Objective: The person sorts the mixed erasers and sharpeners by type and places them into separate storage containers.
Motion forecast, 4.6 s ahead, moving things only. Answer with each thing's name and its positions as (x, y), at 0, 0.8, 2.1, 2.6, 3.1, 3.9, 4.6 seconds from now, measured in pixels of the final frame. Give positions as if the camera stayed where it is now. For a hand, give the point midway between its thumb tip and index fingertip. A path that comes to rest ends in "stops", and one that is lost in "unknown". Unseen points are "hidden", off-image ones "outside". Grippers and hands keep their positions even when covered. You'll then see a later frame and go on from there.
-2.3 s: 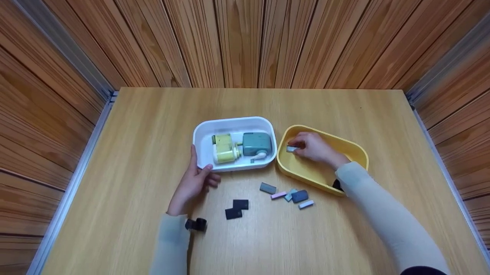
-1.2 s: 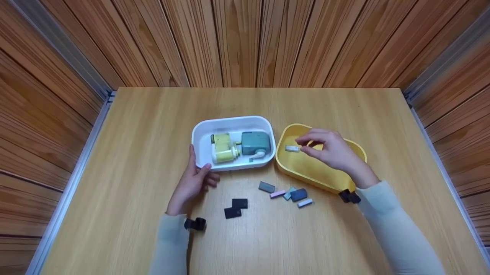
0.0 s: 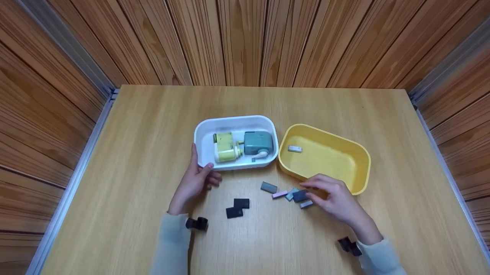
light blue eraser: (306, 204) (305, 205) (306, 206) (305, 209) (306, 207) (310, 198) (314, 182)
right hand: (306, 192) (307, 204) (308, 208) (308, 209) (310, 207) (316, 199) (320, 185)

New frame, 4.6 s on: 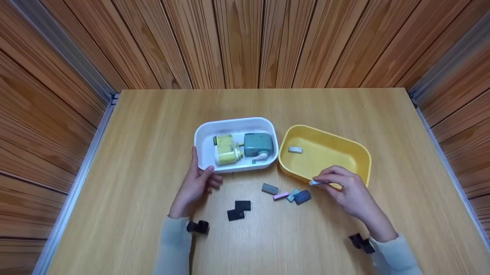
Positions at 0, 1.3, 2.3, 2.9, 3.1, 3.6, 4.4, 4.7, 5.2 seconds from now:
light blue eraser: (315, 183) (313, 152) (304, 134) (301, 139) (300, 142) (297, 147) stops
right hand: (321, 185) (318, 155) (308, 135) (304, 140) (303, 143) (301, 147) (307, 140) (308, 139) (308, 151)

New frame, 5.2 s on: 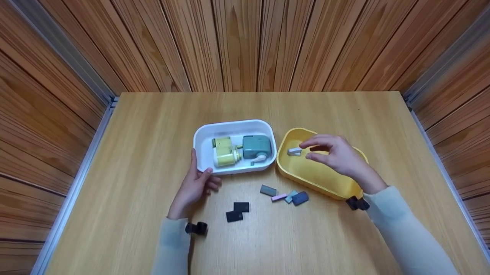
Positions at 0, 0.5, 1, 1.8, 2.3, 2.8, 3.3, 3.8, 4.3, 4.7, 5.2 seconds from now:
dark blue eraser: (300, 199) (300, 199) (300, 199) (299, 201) (302, 208) (303, 209) (303, 210) (302, 208) (309, 200) (317, 189) (322, 170)
right hand: (306, 153) (301, 180) (304, 202) (302, 208) (303, 210) (303, 211) (303, 212) (304, 210) (310, 202) (318, 191) (324, 175)

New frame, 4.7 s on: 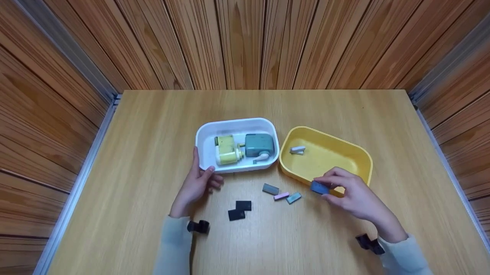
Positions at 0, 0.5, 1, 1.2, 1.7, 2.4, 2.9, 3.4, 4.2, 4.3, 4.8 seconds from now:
dark blue eraser: (320, 188) (326, 170) (323, 161) (323, 158) (319, 150) (315, 142) (310, 141) (307, 142) (302, 145) stops
right hand: (321, 190) (328, 174) (327, 164) (325, 161) (321, 153) (317, 145) (312, 143) (309, 143) (306, 147) stops

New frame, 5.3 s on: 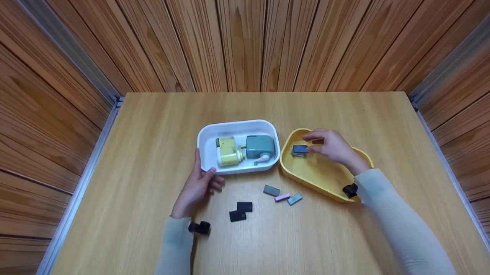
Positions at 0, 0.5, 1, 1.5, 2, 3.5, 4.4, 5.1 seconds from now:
right hand: (308, 144) (311, 144) (312, 148) (313, 157) (307, 172) (285, 199) stops

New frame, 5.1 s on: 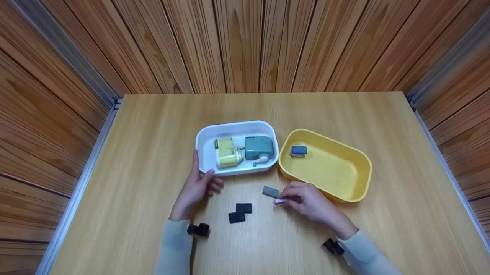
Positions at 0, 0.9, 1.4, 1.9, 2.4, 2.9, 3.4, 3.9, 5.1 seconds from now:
pink eraser: (280, 201) (295, 186) (303, 177) (306, 170) (308, 162) (310, 154) (310, 146) (305, 144) (300, 153)
right hand: (284, 202) (298, 189) (306, 180) (309, 174) (312, 165) (316, 155) (315, 148) (309, 146) (304, 153)

